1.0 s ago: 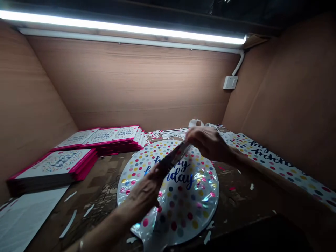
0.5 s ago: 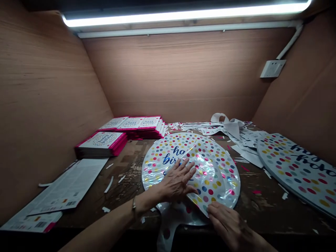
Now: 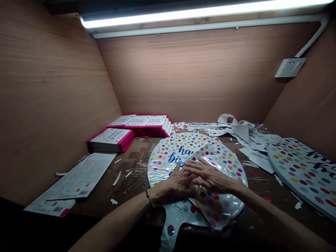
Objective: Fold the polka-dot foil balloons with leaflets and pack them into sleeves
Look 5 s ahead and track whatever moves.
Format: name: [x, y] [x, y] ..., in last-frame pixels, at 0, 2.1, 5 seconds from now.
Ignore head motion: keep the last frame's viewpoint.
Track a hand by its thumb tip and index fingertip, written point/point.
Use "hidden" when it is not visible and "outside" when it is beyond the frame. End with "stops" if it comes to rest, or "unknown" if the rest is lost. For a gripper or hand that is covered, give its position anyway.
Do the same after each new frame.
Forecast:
polka-dot foil birthday balloon: [211, 185] [194, 172] [241, 175]
white and pink packaging sleeve: [84, 175] [84, 175] [175, 184]
left hand: [201, 198]/[203, 175] [193, 158]/[195, 168] [208, 186]/[199, 178]
right hand: [197, 181]/[188, 172] [208, 182]/[198, 180] [246, 170]/[247, 167]

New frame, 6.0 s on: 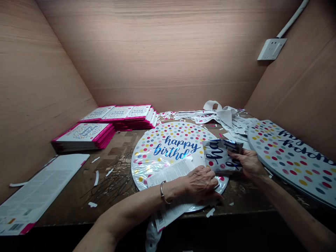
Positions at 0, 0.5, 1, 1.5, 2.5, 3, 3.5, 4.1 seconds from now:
polka-dot foil birthday balloon: [222, 155] [218, 168] [209, 166] hidden hidden hidden hidden hidden
white and pink packaging sleeve: [173, 189] [174, 192] [173, 188] [176, 170] [178, 166] [184, 177] [192, 177] [191, 175]
left hand: [222, 199]/[210, 187] [223, 205]/[215, 195] [221, 203]/[216, 194] [203, 182]/[197, 173] [172, 173]/[171, 156] [179, 175]/[181, 161] [208, 190]/[206, 171] [210, 195]/[205, 171]
right hand: [227, 152]/[228, 150] [220, 166]/[222, 165] [212, 180]/[200, 173] [196, 174]/[190, 166] unknown

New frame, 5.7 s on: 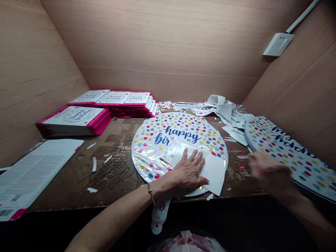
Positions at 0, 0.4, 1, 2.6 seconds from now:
white and pink packaging sleeve: [195, 164] [209, 179] [200, 164] [196, 223]
left hand: [210, 183]/[206, 161] [204, 191]/[217, 181] [202, 195]/[197, 200] [214, 158]/[210, 162]

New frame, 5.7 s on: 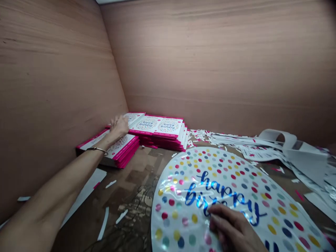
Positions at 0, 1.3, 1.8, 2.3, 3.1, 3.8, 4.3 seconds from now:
polka-dot foil birthday balloon: [226, 206] [254, 249] [237, 224] [242, 228] [245, 242] [237, 226] [224, 191]
left hand: [130, 127]/[130, 121] outside outside outside outside outside [193, 164]/[188, 162]
right hand: [211, 215]/[206, 218] outside outside unknown

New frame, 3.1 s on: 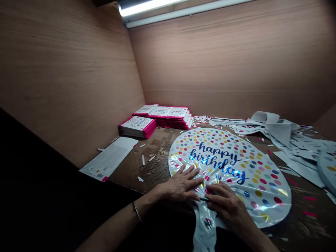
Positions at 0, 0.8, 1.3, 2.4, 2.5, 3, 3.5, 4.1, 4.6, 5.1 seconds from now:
polka-dot foil birthday balloon: [220, 168] [219, 163] [216, 151] [241, 74] [249, 59] [244, 160] [250, 185] [238, 181] [239, 182] [233, 182]
left hand: [198, 200]/[204, 179] [178, 166]/[182, 168] [192, 133]/[189, 133] [189, 63]/[183, 63] [189, 53]/[180, 54] [188, 136]/[189, 137] outside/[269, 232] [226, 181]/[223, 181] [228, 184]/[226, 181] [203, 161]/[204, 161]
right hand: [208, 202]/[203, 198] [273, 208]/[254, 197] [251, 150]/[252, 157] outside outside outside/[317, 227] outside/[323, 217] [200, 152]/[201, 154] [202, 147]/[202, 148] [279, 218]/[258, 205]

